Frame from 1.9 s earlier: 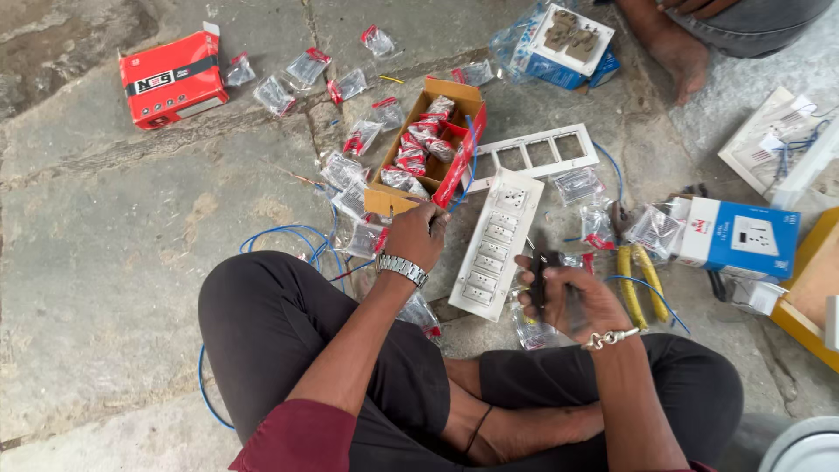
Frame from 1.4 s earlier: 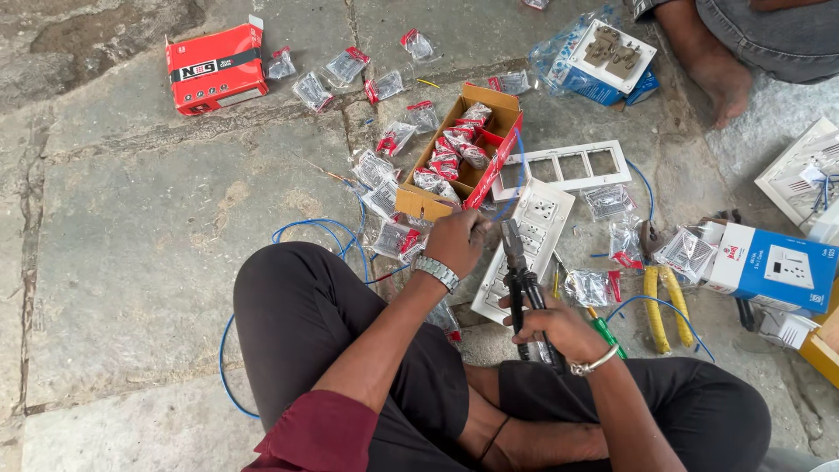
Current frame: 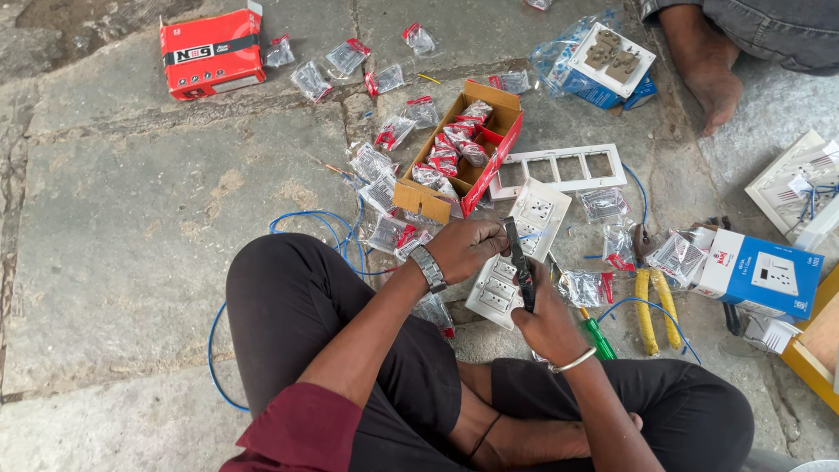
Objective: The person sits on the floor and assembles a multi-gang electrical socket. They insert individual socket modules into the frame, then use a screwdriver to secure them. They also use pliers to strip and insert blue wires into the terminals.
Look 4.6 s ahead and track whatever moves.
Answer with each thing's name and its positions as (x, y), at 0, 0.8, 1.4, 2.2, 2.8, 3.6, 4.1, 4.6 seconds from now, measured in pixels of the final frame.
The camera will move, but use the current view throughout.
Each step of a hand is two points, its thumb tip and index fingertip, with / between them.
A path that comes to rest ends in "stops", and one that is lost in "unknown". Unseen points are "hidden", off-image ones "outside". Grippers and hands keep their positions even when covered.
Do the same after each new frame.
black-handled pliers: (520, 265) (527, 263) (535, 259) (534, 267) (535, 262) (587, 257) (652, 267) (604, 263)
long blue wire: (357, 249) (362, 256) (369, 261) (368, 263) (375, 259) (414, 279) (420, 284) (411, 279)
left hand: (506, 242)/(504, 247) (544, 299)/(504, 269) (554, 295)/(501, 281) (550, 300)/(501, 281) (553, 294)/(504, 283) (616, 296)/(569, 303) (562, 348)/(527, 364) (464, 311)/(470, 328)
right hand: (519, 310)/(528, 264) (535, 292)/(538, 272) (542, 289)/(543, 270) (545, 294)/(546, 274) (539, 287)/(542, 275) (588, 272)/(598, 257) (638, 273)/(633, 272) (590, 281)/(619, 268)

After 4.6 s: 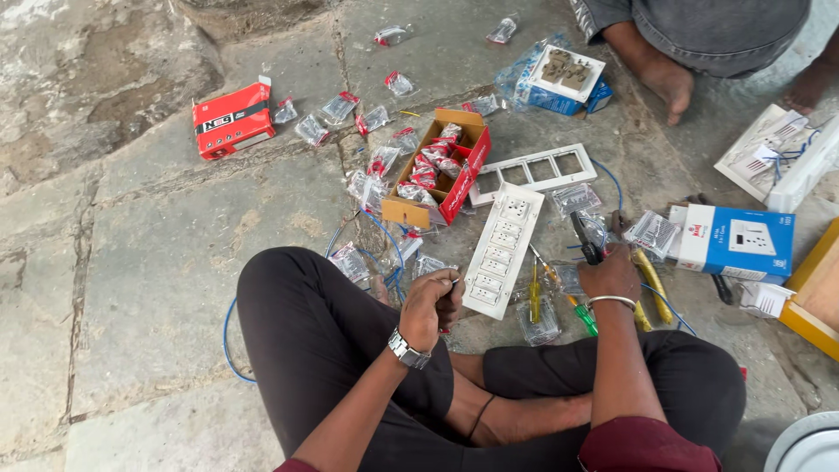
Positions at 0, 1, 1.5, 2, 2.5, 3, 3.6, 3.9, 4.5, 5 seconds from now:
black-handled pliers: (589, 245) (563, 252) (563, 252) (571, 243) (545, 244) (563, 242) (527, 261) (524, 255) (558, 242) (574, 247)
long blue wire: (397, 260) (393, 272) (388, 249) (380, 250) (384, 247) (386, 249) (387, 249) (391, 250) (386, 251) (395, 255)
left hand: (445, 284)/(452, 299) (471, 315)/(489, 309) (437, 269)/(440, 260) (444, 224)/(456, 220) (473, 214)/(484, 214) (476, 216)/(484, 217) (482, 215)/(485, 216) (494, 235)/(497, 231) (496, 227)/(501, 233) (495, 248)/(500, 246)
right hand: (581, 266)/(608, 251) (506, 297)/(500, 285) (581, 245)/(588, 236) (563, 265)/(606, 243) (539, 252)/(586, 238) (556, 238)/(573, 243) (537, 299)/(524, 289) (532, 297)/(522, 273) (558, 267)/(561, 254) (574, 273)/(610, 252)

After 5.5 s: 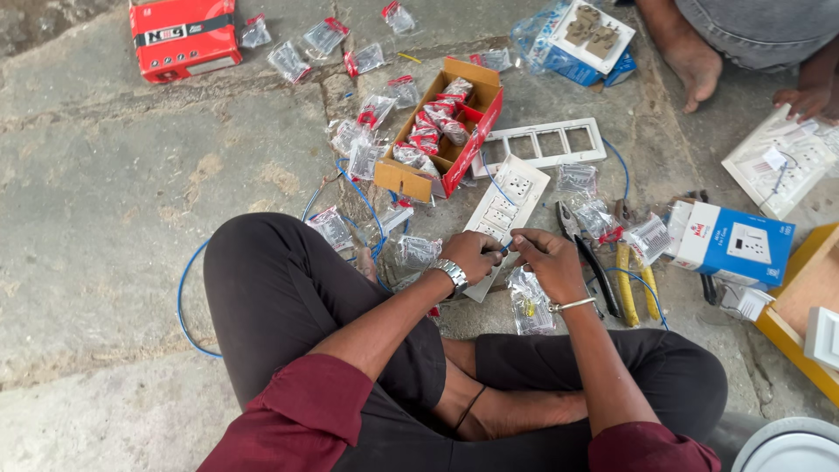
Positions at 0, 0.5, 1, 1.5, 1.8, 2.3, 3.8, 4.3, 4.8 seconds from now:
black-handled pliers: (585, 256) (585, 256) (585, 256) (585, 256) (585, 256) (583, 268) (496, 261) (494, 263) (511, 251)
long blue wire: (381, 240) (487, 249) (485, 255) (486, 252) (398, 255) (393, 248) (390, 240) (393, 236) (405, 242)
left hand: (499, 256)/(501, 253) (477, 272)/(466, 275) (472, 286)/(461, 300) (474, 289)/(469, 297) (474, 291)/(466, 303) (480, 251)/(477, 252) (474, 234)/(468, 235) (480, 234)/(475, 228) (534, 282)/(497, 252)
right hand: (519, 241)/(512, 235) (514, 204)/(516, 205) (512, 206)/(513, 207) (516, 206)/(518, 203) (562, 283)/(603, 246) (575, 292)/(605, 264) (506, 293)/(506, 266) (497, 292)/(498, 271) (526, 274)/(528, 262)

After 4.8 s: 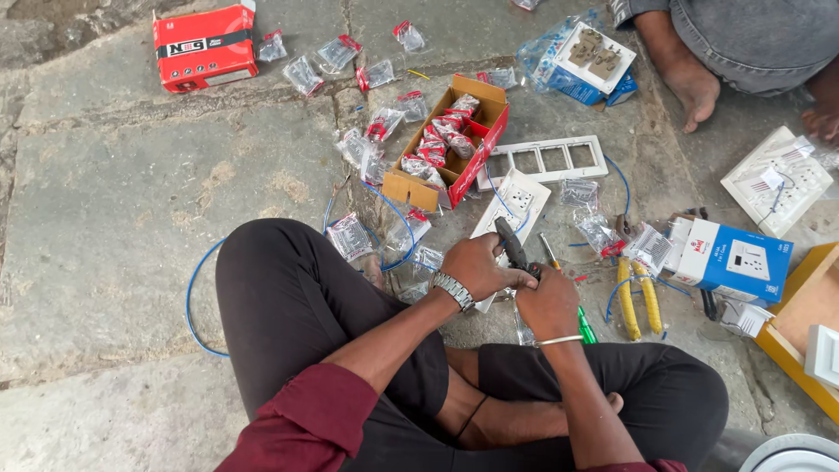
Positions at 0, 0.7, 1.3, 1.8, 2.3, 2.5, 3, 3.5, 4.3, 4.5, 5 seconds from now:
black-handled pliers: (515, 252) (523, 272) (586, 285) (537, 280) (540, 262) (518, 263) (511, 265) (515, 263) (547, 275) (597, 284) (573, 287)
long blue wire: (410, 244) (414, 245) (403, 232) (405, 238) (402, 246) (403, 246) (402, 246) (404, 246) (407, 255) (404, 261) (407, 249)
left hand: (535, 287)/(500, 258) (523, 250)/(491, 249) (469, 231)/(484, 207) (487, 233)/(498, 228) (485, 252)/(500, 242) (497, 244)/(494, 241) (490, 247)/(487, 247) (495, 240)/(495, 253) (551, 261)/(511, 281) (537, 282)/(511, 279) (501, 233)/(516, 233)
right hand: (526, 281)/(529, 270) (521, 302)/(518, 287) (557, 289)/(551, 278) (525, 317)/(511, 284) (531, 301)/(538, 276) (513, 306)/(525, 276) (511, 295)/(515, 281) (511, 301)/(508, 274) (546, 265)/(542, 263) (574, 285)/(572, 267) (549, 307)/(541, 288)

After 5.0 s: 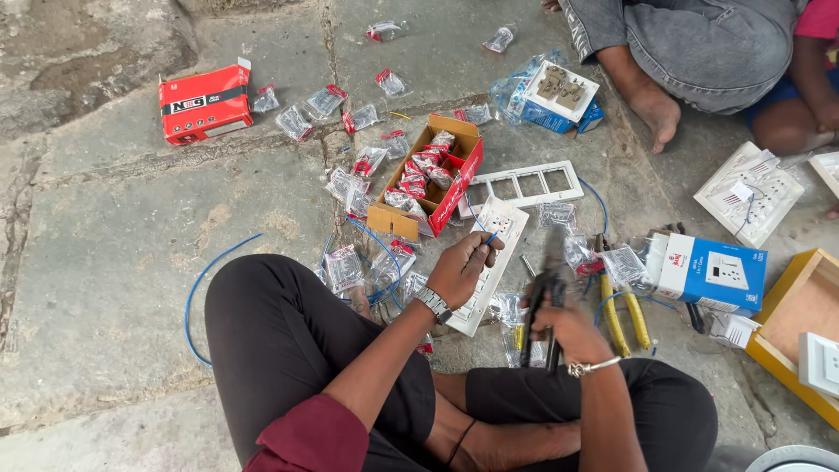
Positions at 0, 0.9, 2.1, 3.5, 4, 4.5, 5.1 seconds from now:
black-handled pliers: (547, 291) (515, 273) (525, 272) (524, 300) (507, 287) (514, 275) (505, 277)
left hand: (484, 249)/(498, 248) (482, 269)/(485, 262) (540, 307)/(496, 290) (477, 243)/(481, 238) (481, 269)/(489, 257) (471, 277)/(487, 267) (488, 258)/(490, 272)
right hand: (539, 319)/(530, 302) (516, 312)/(527, 281) (534, 298)/(537, 285) (516, 329)/(511, 317) (504, 326)/(502, 306) (509, 305)/(513, 298) (503, 310)/(503, 295)

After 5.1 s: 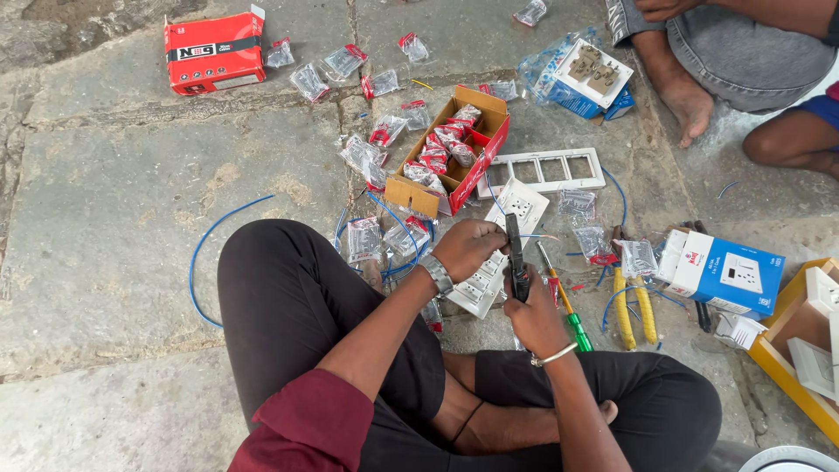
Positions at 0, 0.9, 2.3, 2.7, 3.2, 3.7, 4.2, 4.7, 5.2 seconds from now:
black-handled pliers: (516, 261) (545, 260) (514, 269) (519, 261) (519, 256) (526, 267) (529, 261) (547, 267) (570, 271)
long blue wire: (414, 256) (427, 265) (414, 247) (418, 252) (419, 254) (422, 257) (423, 257) (428, 265) (430, 265)
left hand: (503, 240)/(503, 254) (571, 281)/(521, 281) (489, 239)/(493, 223) (498, 241)/(500, 237) (531, 292)/(493, 252) (506, 252)/(505, 256) (533, 295)/(505, 263) (561, 280)/(517, 269) (552, 276)/(523, 280)
right hand: (511, 293)/(512, 279) (552, 282)/(551, 283) (517, 315)/(514, 291) (519, 307)/(515, 286) (519, 301)/(520, 284) (521, 299)/(516, 286) (526, 287)/(536, 272) (544, 283)/(535, 284) (567, 283)/(561, 282)

